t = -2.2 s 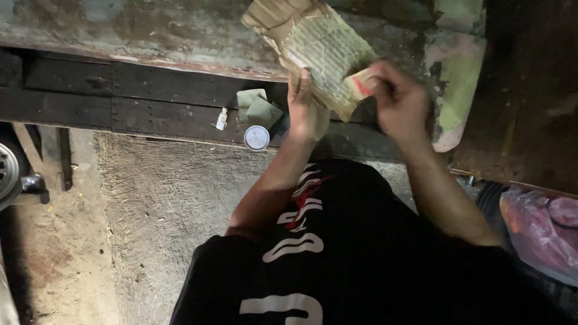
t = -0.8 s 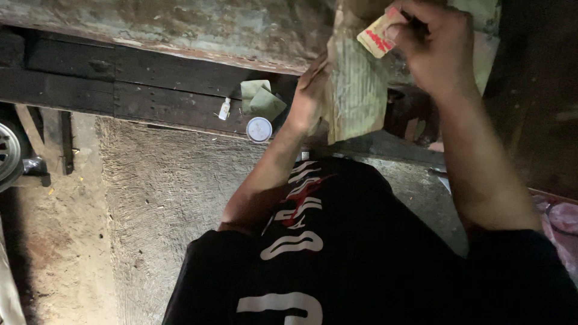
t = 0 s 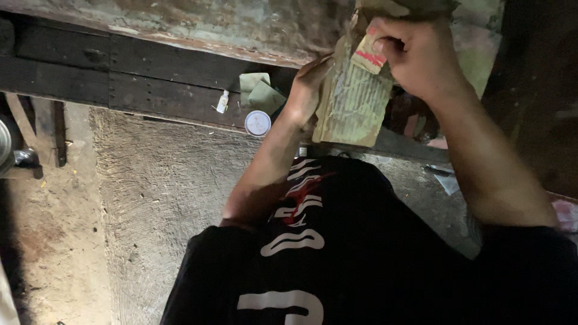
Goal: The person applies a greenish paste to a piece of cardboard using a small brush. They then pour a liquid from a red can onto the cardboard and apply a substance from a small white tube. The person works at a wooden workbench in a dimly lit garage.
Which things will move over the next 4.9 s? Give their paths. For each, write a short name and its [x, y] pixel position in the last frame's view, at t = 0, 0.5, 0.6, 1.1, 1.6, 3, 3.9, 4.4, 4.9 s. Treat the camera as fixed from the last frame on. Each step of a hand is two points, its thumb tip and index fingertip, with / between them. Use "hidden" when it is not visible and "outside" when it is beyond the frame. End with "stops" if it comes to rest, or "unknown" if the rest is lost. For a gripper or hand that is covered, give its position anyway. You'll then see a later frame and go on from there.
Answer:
paste-smeared cardboard piece: [359, 72] [359, 62] [357, 57] [357, 56] [353, 53] [313, 59] [292, 73] [287, 74] [280, 75]
small spreader card with red print: [372, 51] [361, 71] [359, 76] [348, 72] [345, 87] [429, 94] [397, 81] [398, 86] [391, 75]
left hand: [328, 64]/[341, 56] [328, 63]/[342, 55] [332, 64]/[344, 52] [335, 54]/[341, 55] [326, 48]/[340, 53] [289, 62]/[298, 56] [262, 79]/[279, 70] [258, 84]/[267, 71] [250, 85]/[264, 76]
right hand: [384, 39]/[372, 31] [365, 64]/[358, 49] [362, 69]/[355, 59] [350, 64]/[342, 53] [348, 82]/[337, 69] [433, 94]/[436, 89] [394, 86]/[395, 79] [398, 98]/[393, 83] [390, 78]/[391, 73]

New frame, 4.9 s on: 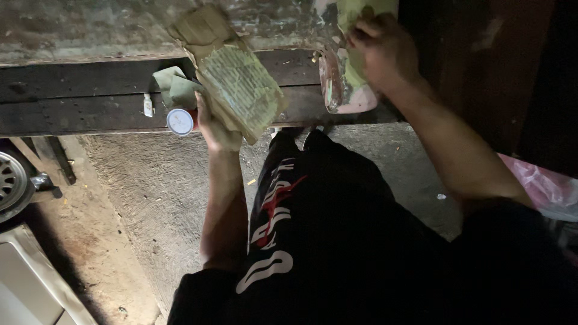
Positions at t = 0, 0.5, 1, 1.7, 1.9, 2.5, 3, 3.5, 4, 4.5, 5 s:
small spreader card with red print: [354, 38] [358, 29] [365, 29] [372, 29] [382, 25] [360, 42] [365, 37] [365, 42] [362, 43] [356, 39] [355, 30]
right hand: [354, 42]/[353, 36] [368, 45]/[357, 26] [365, 47]/[355, 39] [378, 24]/[387, 8] [387, 20]/[395, 6] [359, 40]/[359, 41] [371, 43]/[368, 38] [365, 44]/[362, 40] [368, 42]/[361, 38] [360, 41]/[355, 39] [359, 38]/[356, 32]

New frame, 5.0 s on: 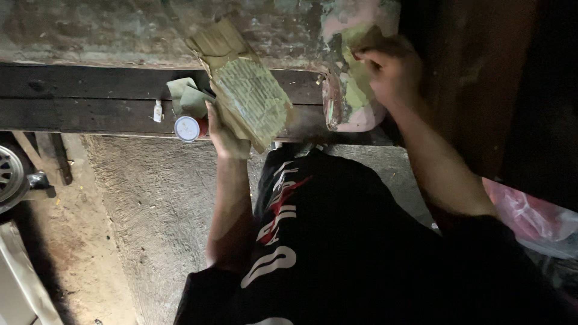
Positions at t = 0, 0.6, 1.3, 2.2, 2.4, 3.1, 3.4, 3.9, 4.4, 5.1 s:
small spreader card with red print: [359, 56] [354, 62] [346, 71] [347, 70] [354, 77] [370, 46] [374, 51] [371, 49] [363, 39] [356, 62]
right hand: [362, 63]/[360, 57] [361, 65]/[353, 60] [354, 82]/[347, 77] [354, 69]/[350, 70] [361, 79]/[357, 78] [375, 48]/[375, 38] [377, 48]/[380, 38] [375, 47]/[379, 36] [369, 45]/[366, 40] [362, 64]/[358, 59]

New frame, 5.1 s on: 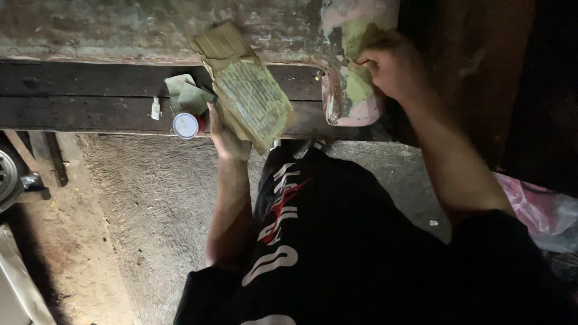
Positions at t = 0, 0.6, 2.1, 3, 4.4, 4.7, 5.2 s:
paste-smeared cardboard piece: [242, 84] [240, 86] [241, 86] [278, 40] [302, 49] [313, 46] [312, 46]
small spreader card with red print: [359, 61] [363, 48] [372, 59] [354, 69] hidden hidden hidden
left hand: [208, 107]/[227, 87] [207, 109]/[224, 89] [208, 108]/[223, 89] [234, 34]/[256, 23] [264, 44]/[269, 34] [277, 41]/[281, 34] [284, 48]/[279, 31]
right hand: [366, 64]/[361, 59] [368, 50]/[375, 41] [379, 62]/[382, 52] [359, 71]/[352, 68] [367, 64]/[367, 58] [360, 66]/[354, 55] [358, 66]/[353, 56]

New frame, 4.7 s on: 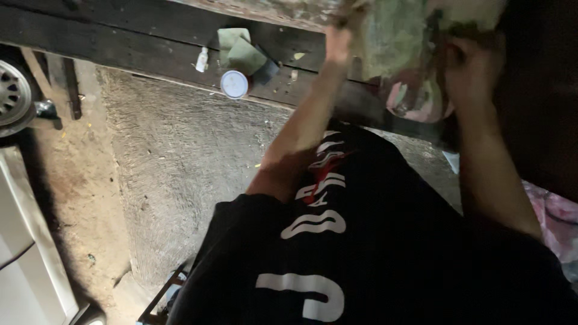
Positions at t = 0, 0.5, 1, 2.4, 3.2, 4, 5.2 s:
paste-smeared cardboard piece: [396, 23] [398, 23] hidden [379, 30] [384, 19] [385, 15] [372, 4]
left hand: [360, 10]/[364, 4] [368, 18]/outside unknown
right hand: [455, 51]/[453, 38] [459, 49]/[456, 38] [472, 61]/[473, 51] [464, 60]/[462, 46] [456, 43]/[453, 30] [445, 52]/[440, 44] [444, 50]/[440, 47]

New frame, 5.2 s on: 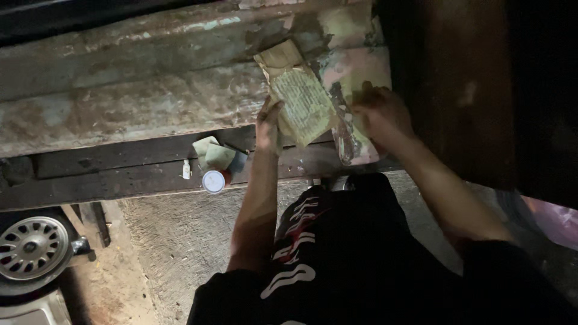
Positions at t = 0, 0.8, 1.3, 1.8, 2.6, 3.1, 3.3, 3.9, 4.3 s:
small spreader card with red print: hidden [382, 106] [374, 105] [380, 99] [370, 109] [384, 110] [384, 123] [395, 113] [396, 114]
right hand: [358, 111]/[353, 110] [386, 114]/[381, 106] [381, 103]/[384, 97] [385, 98]/[387, 89] [379, 101]/[380, 93] [392, 112]/[396, 104] [392, 126]/[395, 121] [402, 119]/[406, 112] [402, 115]/[405, 110]

